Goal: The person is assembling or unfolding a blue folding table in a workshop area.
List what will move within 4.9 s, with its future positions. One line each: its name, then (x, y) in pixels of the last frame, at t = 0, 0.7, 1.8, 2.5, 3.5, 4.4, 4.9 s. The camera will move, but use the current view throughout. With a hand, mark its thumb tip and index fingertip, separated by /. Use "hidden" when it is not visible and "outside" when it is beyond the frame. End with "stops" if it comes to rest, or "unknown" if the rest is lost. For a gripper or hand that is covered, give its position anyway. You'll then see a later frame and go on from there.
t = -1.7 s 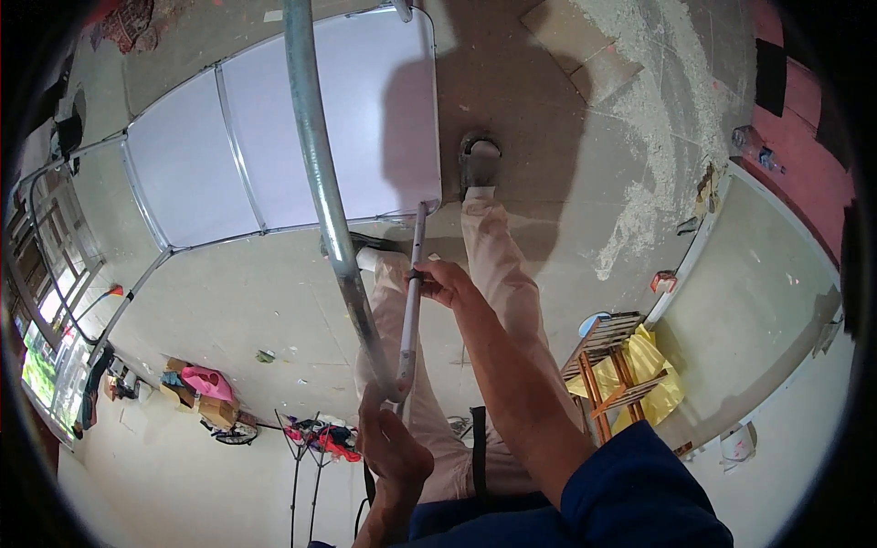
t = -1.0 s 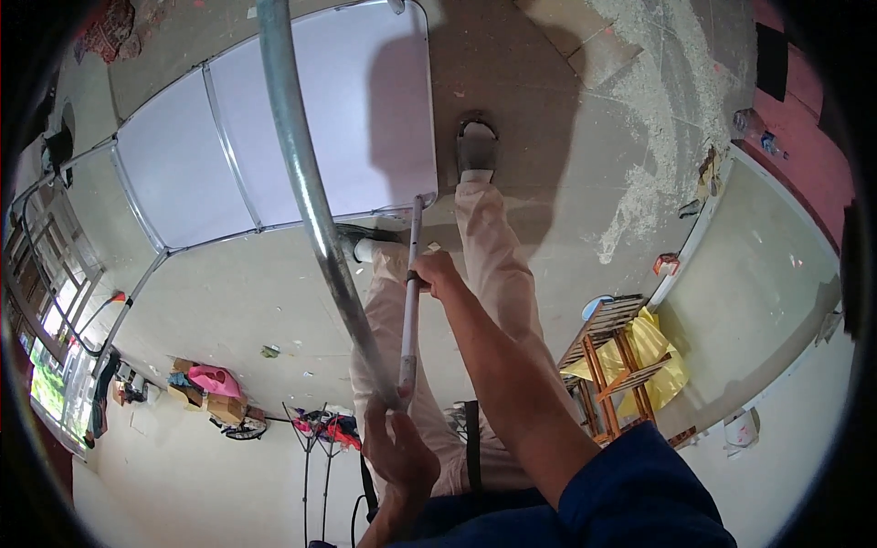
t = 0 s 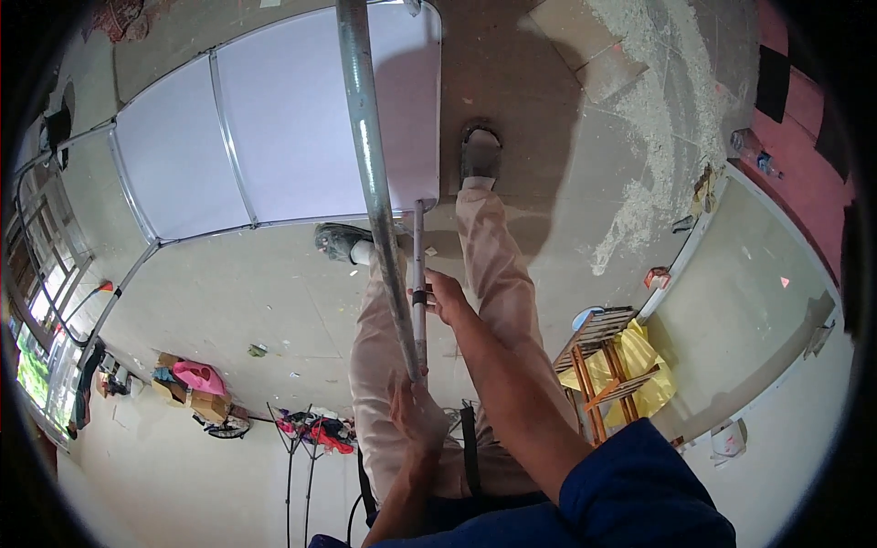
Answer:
folding table with pale top and metal legs: (226, 136) (228, 140) (228, 146) (216, 143) (205, 171) (196, 120) (263, 80)
left hand: (416, 382)/(418, 368) (424, 388)/(421, 372) (427, 359)/(424, 345) (433, 352)/(431, 338) (457, 355)/(450, 346) outside outside
right hand: (423, 270)/(416, 275) (420, 257)/(417, 259) (425, 262)/(421, 265) (473, 130)/(460, 125) outside (404, 21)/(401, 6) (398, 23)/(396, 12)

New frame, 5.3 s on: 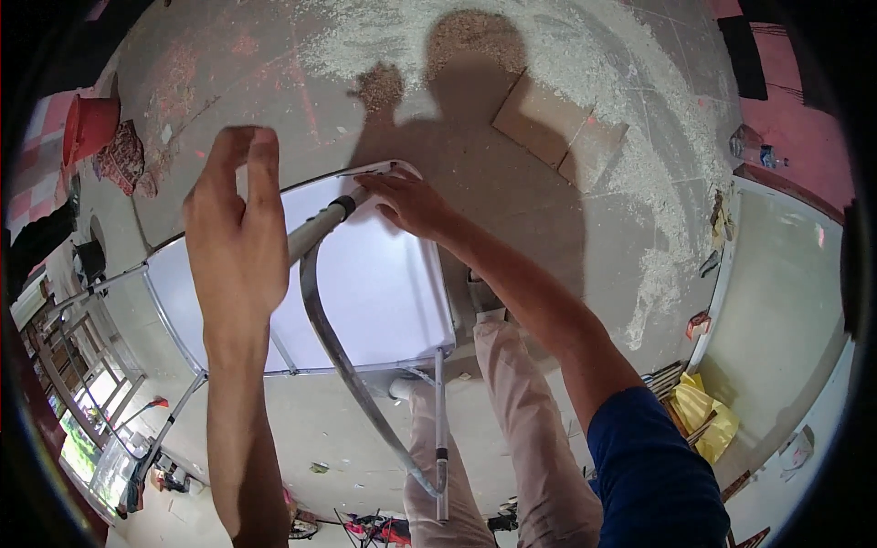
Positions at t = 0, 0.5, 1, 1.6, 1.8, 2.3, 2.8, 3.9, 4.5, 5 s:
folding table with pale top and metal legs: (295, 281) (239, 311) (228, 364) (264, 422) (274, 419) (246, 446) (250, 442) (310, 323) (293, 336) (287, 339)
left hand: (258, 134)/(258, 143) (286, 137)/(278, 143) (392, 481)/(393, 467) (356, 514)/(349, 505) (316, 518)/(307, 510) (198, 500)/(195, 481) (255, 540)/(250, 516) (280, 443)/(286, 443) (299, 444)/(303, 443) (290, 447)/(297, 449)
right hand: (378, 207)/(359, 182) (406, 367)/(401, 339) (392, 398)/(412, 421) (489, 388)/(522, 405) (549, 334)/(569, 350) (460, 447)/(479, 436) (288, 511)/(289, 498) (300, 498)/(305, 491) (285, 446)/(293, 454) (288, 444)/(293, 449)

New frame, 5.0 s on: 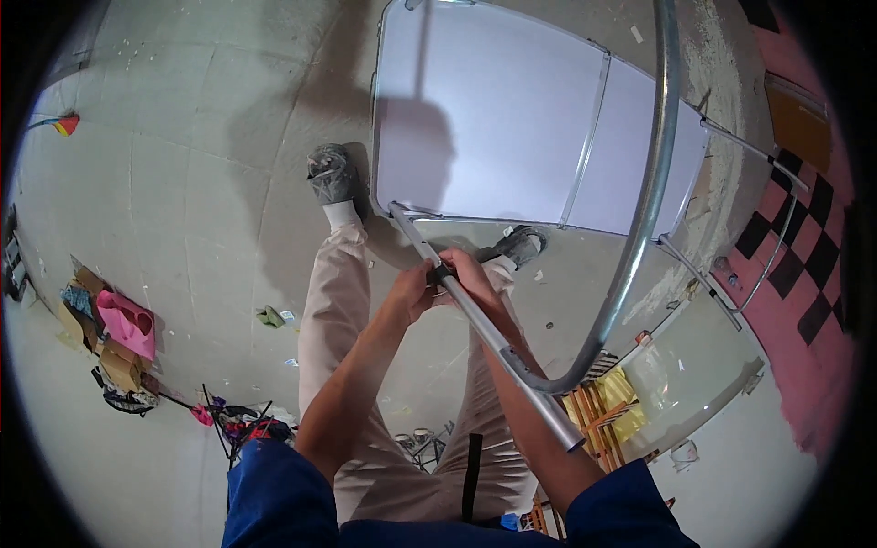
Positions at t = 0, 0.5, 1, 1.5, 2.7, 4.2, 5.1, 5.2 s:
left hand: (428, 257)/(445, 265) (420, 258)/(435, 269) (420, 258)/(433, 268) (423, 257)/(432, 266) (431, 262)/(436, 270) (418, 253)/(421, 267) stops
right hand: (442, 250)/(431, 263) (439, 258)/(428, 270) (439, 260)/(424, 270) (434, 263)/(424, 271) (544, 399)/(592, 342) (493, 369)/(502, 357) (490, 363)/(502, 358) (490, 362)/(502, 358)

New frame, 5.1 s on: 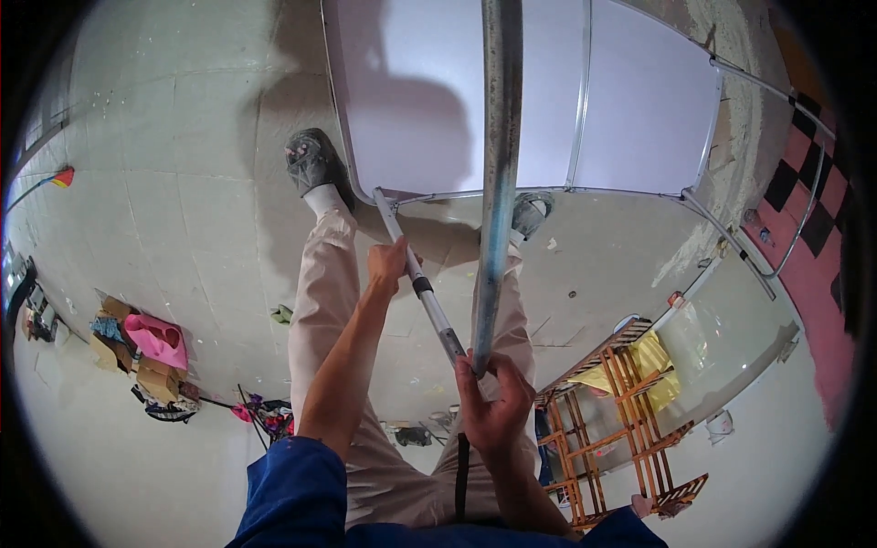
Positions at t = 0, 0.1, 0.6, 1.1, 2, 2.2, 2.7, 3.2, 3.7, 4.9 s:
folding table with pale top and metal legs: (585, 89) (587, 86) (583, 93) (588, 92) (679, 147) (687, 147) (604, 64) (581, 20) (566, 11) outside
left hand: (403, 235)/(408, 252) (403, 238)/(407, 254) (400, 255)/(408, 262) (402, 256)/(413, 268) (306, 81)/(300, 72) (341, 8)/outside outside outside outside outside
right hand: (458, 366)/(473, 359) (458, 364)/(473, 359) (441, 341)/(455, 337) (442, 338)/(453, 341) (461, 356)/(470, 333) (531, 307)/(537, 281) unknown

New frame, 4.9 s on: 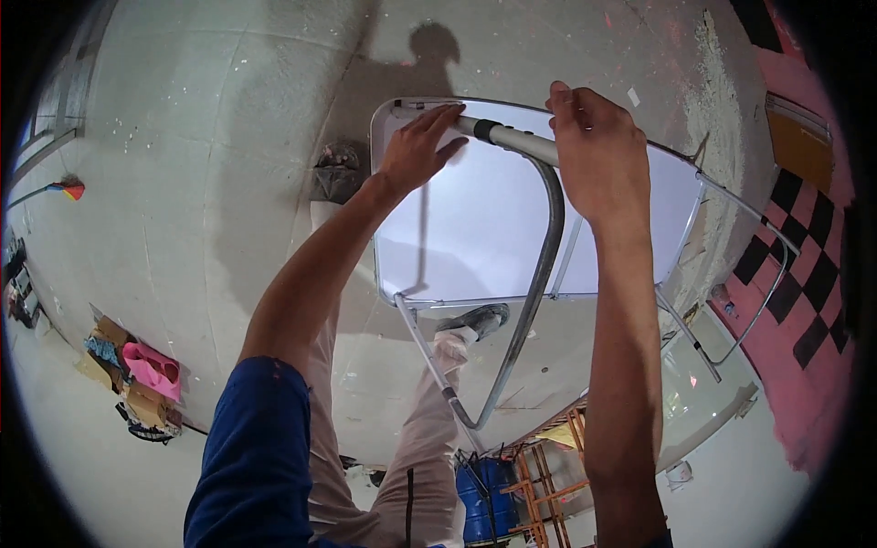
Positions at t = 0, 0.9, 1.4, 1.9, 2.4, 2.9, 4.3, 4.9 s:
folding table with pale top and metal legs: (582, 216) (593, 239) (614, 252) (583, 232) (576, 235) (594, 259) (589, 231) (630, 268)
left hand: (464, 142)/(460, 109) (582, 312)/(572, 288) (592, 277)/(567, 269) (408, 269)/(399, 266) (396, 270)/(388, 269) (507, 303)/(498, 293) (611, 355)/(606, 347) (645, 371)/(641, 362)
right hand: (561, 88)/(558, 114) (655, 148)/(643, 141) (544, 344)/(559, 330) (552, 284)/(558, 272) (546, 260)/(549, 260) (466, 360)/(470, 357) (714, 350)/(712, 341) (708, 368)/(710, 358)

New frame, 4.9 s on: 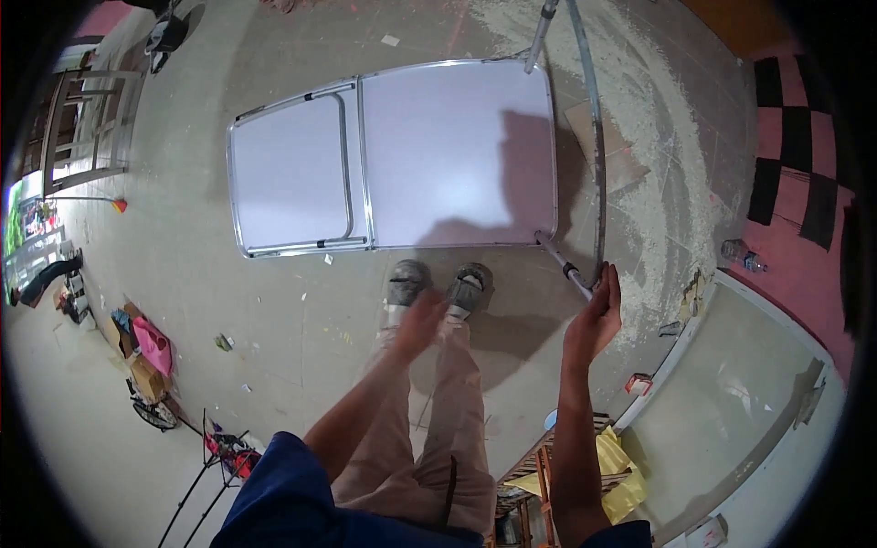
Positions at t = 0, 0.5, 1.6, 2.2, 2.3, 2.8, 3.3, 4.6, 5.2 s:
folding table with pale top and metal legs: (363, 162) (364, 158) (361, 153) (374, 172) (378, 179) (377, 193) (368, 179) (329, 89) (319, 69)
left hand: (449, 301)/(447, 292) (601, 222)/(575, 184) (402, 220)/(390, 198) (329, 278)/(334, 280) (329, 267)/(334, 269) (328, 237)/(333, 236) (313, 254)/(319, 257) (256, 80)/(239, 65) (254, 57)/(241, 46)
right hand: (605, 284)/(608, 265) (586, 303)/(594, 284) (374, 282)/(404, 258) (363, 252)/(388, 223) (366, 248)/(389, 220) (379, 250)/(387, 224) (402, 266)/(382, 239) (323, 46)/(321, 21) (320, 32)/(332, 9)

